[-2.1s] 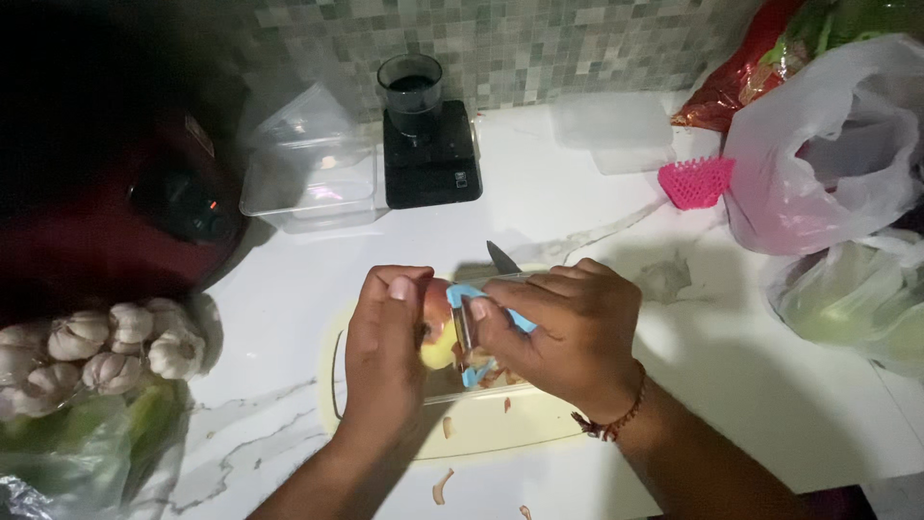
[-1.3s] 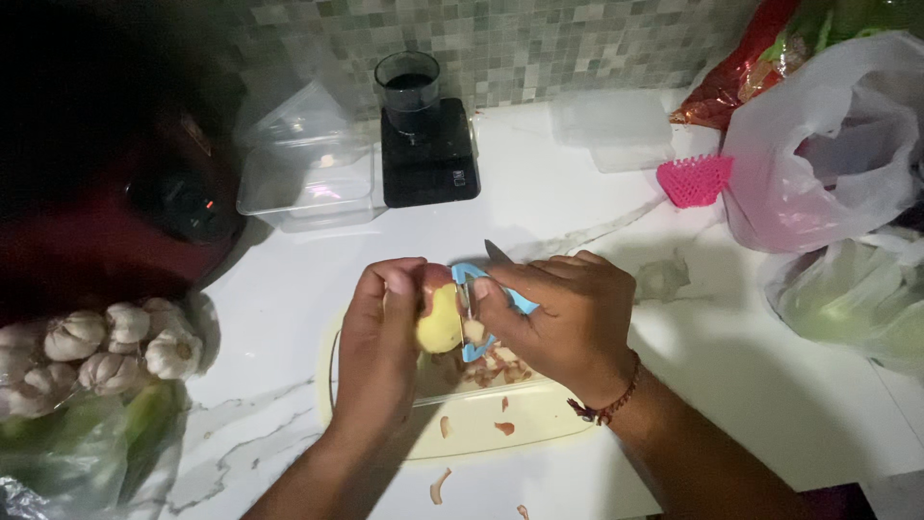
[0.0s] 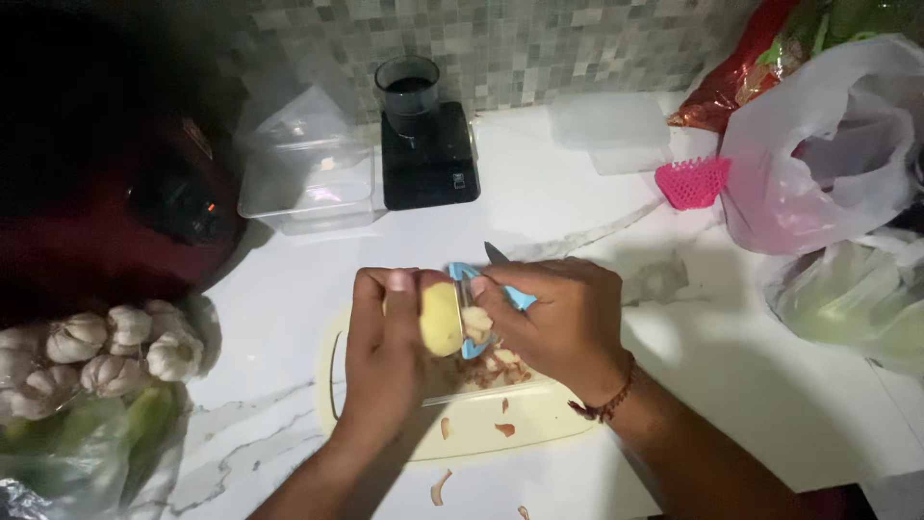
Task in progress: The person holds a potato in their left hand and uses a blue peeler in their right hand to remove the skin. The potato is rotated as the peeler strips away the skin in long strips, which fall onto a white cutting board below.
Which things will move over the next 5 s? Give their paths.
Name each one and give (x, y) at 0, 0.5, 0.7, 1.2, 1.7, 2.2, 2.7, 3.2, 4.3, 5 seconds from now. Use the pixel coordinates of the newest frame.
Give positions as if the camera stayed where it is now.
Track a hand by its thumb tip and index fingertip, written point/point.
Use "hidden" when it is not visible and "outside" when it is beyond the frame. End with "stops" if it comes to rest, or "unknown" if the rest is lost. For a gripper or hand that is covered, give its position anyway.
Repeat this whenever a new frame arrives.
left hand: (398, 272)/(416, 298) (384, 272)/(438, 298) (376, 275)/(415, 306) (377, 273)/(423, 298) (369, 271)/(425, 292) (364, 274)/(426, 285) (408, 272)/(416, 285) (404, 273)/(419, 296) (427, 280)/(452, 267) (499, 368)/(437, 288)
right hand: (484, 276)/(484, 280) (485, 282)/(491, 283) (502, 277)/(513, 295) (488, 273)/(481, 303) (488, 287)/(483, 321) (492, 280)/(484, 306) (495, 273)/(494, 295) (483, 283)/(478, 288) (500, 273)/(497, 278) (495, 285)/(508, 303)

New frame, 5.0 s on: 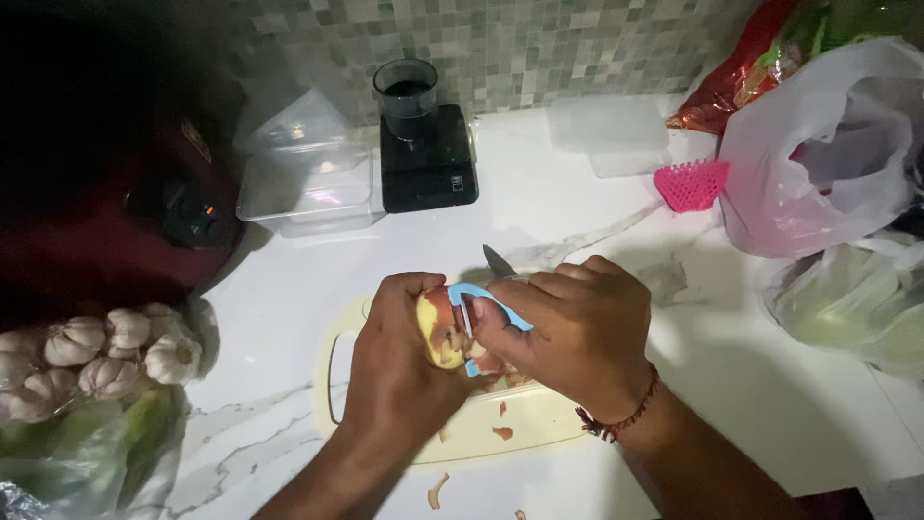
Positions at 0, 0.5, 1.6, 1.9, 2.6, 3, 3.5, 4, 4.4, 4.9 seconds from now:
blue Y-shaped peeler: (476, 319) (496, 307) (497, 314) (477, 318) (499, 303) (493, 313) (483, 314) (493, 304) (503, 304) (489, 307)
left hand: (496, 371)/(434, 290) (502, 373)/(441, 294) (484, 360)/(428, 287) (494, 365)/(436, 291) (477, 355)/(424, 284) (475, 361)/(435, 295) (476, 352)/(423, 297) (485, 366)/(434, 287) (465, 370)/(423, 287) (426, 303)/(423, 285)
right hand: (491, 288)/(505, 306) (506, 286)/(515, 293) (507, 291)/(512, 309) (487, 290)/(492, 302) (507, 287)/(508, 284) (499, 291)/(508, 312) (492, 291)/(502, 321) (504, 282)/(502, 292) stops

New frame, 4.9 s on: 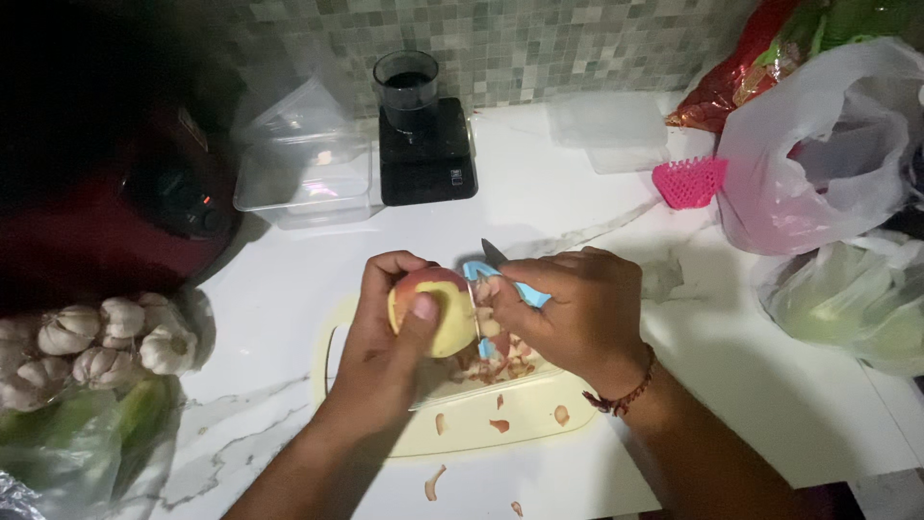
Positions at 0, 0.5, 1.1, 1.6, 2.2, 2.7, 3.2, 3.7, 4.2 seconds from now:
round red-skinned potato with yellow flesh: (433, 312) (436, 320) (430, 320) (425, 319) (413, 326) (403, 297) (434, 314) (438, 324) (439, 330)
blue Y-shaped peeler: (491, 300) (492, 305) (479, 309) (477, 313) (482, 298) (481, 290) (471, 314) (473, 318) (491, 303)
left hand: (429, 295)/(425, 277) (427, 300)/(428, 283) (404, 288)/(412, 286) (400, 286)/(411, 284) (391, 279)/(416, 290) (378, 275)/(390, 254) (393, 285)/(410, 283) (409, 279)/(414, 292) (423, 291)/(407, 297)
right hand: (501, 275)/(506, 285) (496, 286)/(493, 285) (487, 281)/(492, 297) (487, 288)/(492, 297) (487, 274)/(487, 278) (478, 287)/(505, 280) (468, 278)/(500, 309) (472, 283)/(496, 311) (495, 270)/(518, 304)

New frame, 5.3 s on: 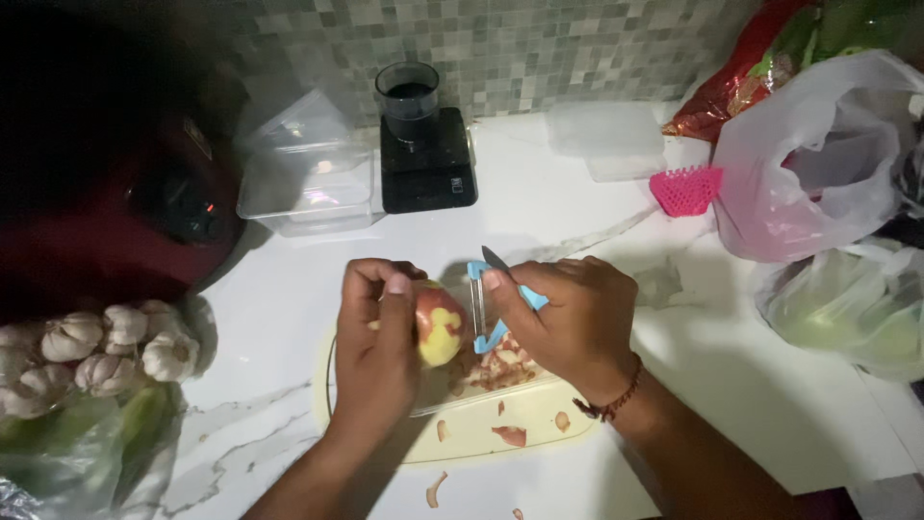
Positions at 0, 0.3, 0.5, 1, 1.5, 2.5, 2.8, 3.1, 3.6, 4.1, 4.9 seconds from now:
round red-skinned potato with yellow flesh: (435, 324) (428, 323) (433, 320) (432, 318) (428, 318) (429, 316) (422, 311) (416, 308) (424, 309) (440, 323) (431, 322)
left hand: (395, 278)/(405, 290) (383, 278)/(395, 293) (390, 273)/(404, 287) (381, 273)/(399, 291) (364, 273)/(406, 296) (414, 272)/(412, 288) (404, 275)/(399, 284) (437, 315)/(393, 281) (411, 321)/(399, 277) (410, 275)/(422, 297) (383, 270)/(408, 298)
right hand: (495, 268)/(536, 312) (480, 279)/(506, 307) (488, 271)/(516, 305) (494, 268)/(528, 316) (482, 282)/(507, 309) (486, 272)/(528, 321) (509, 283)/(517, 292) (495, 324)/(496, 273) (506, 322)/(507, 280) (482, 281)/(529, 322) (486, 273)/(536, 318)

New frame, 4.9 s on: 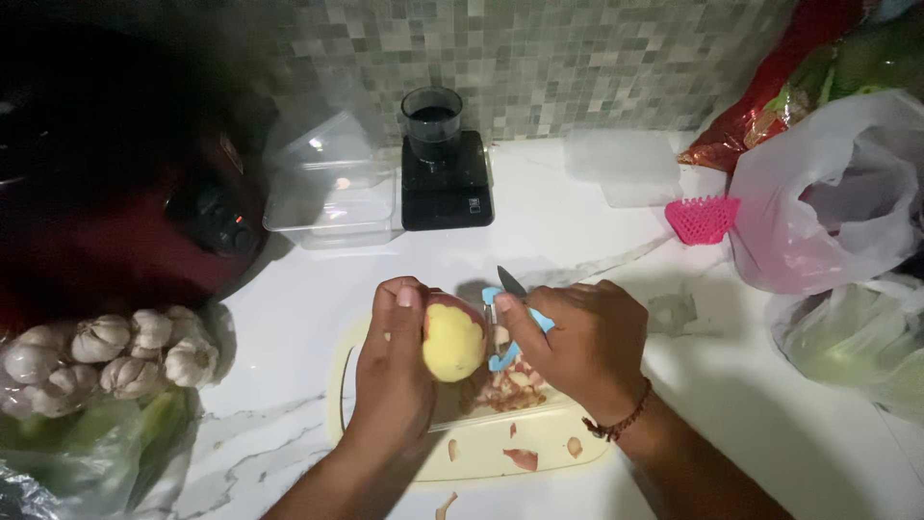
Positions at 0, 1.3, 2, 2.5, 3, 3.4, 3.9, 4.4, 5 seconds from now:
round red-skinned potato with yellow flesh: (452, 338) (453, 335) (452, 325) (439, 318) (441, 317) (446, 324) (454, 324) stops
blue Y-shaped peeler: (505, 324) (503, 328) (501, 330) (509, 313) (512, 316) (493, 325) (512, 317) (509, 319) (524, 316)
left hand: (407, 285)/(430, 313) (415, 282)/(428, 309) (449, 296)/(451, 287) (428, 300)/(425, 278) (412, 293)/(428, 283) (444, 333)/(445, 288) (467, 314)/(471, 305) (480, 328)/(472, 316) (451, 312)/(460, 314)
right hand: (507, 292)/(554, 339) (502, 296)/(546, 340) (502, 297)/(535, 336) (516, 347)/(517, 297) (502, 332)/(536, 325) (493, 300)/(525, 321) (522, 288)/(543, 322) (520, 288)/(532, 327) (526, 292)/(557, 323)

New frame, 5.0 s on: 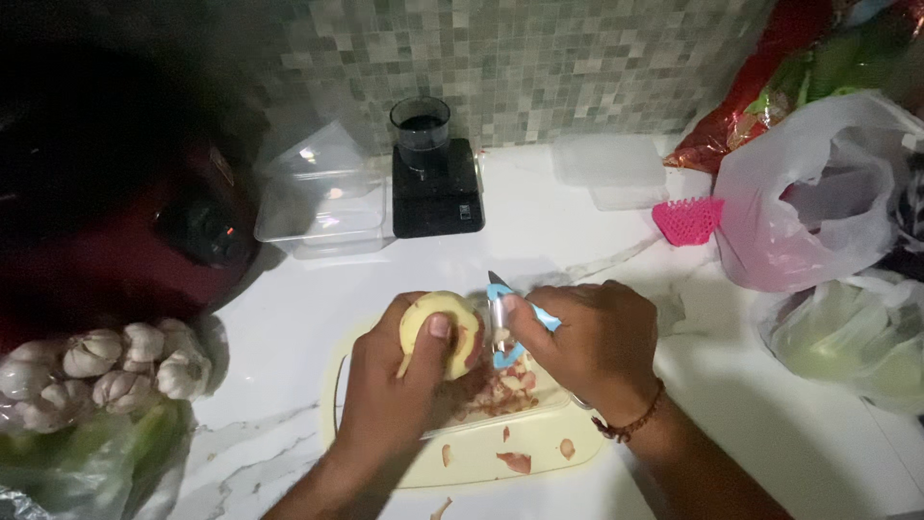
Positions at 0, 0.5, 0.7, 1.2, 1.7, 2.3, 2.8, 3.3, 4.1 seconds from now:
blue Y-shaped peeler: (513, 319) (513, 316) (499, 330) (508, 322) (494, 334) (499, 327) (496, 339) (498, 330) (498, 331)
left hand: (439, 317)/(449, 319) (435, 311)/(449, 318) (471, 320)/(452, 313) (439, 311)/(431, 311) (453, 312)/(457, 296) (456, 317)/(446, 299) (449, 314)/(437, 299) (440, 313)/(443, 303) (421, 297)/(455, 315)
right hand: (514, 296)/(546, 326) (520, 288)/(537, 309) (502, 302)/(519, 321) (513, 296)/(529, 308) (499, 307)/(515, 322) (509, 301)/(528, 325) (500, 312)/(511, 324) (504, 301)/(518, 312) (501, 302)/(516, 320)

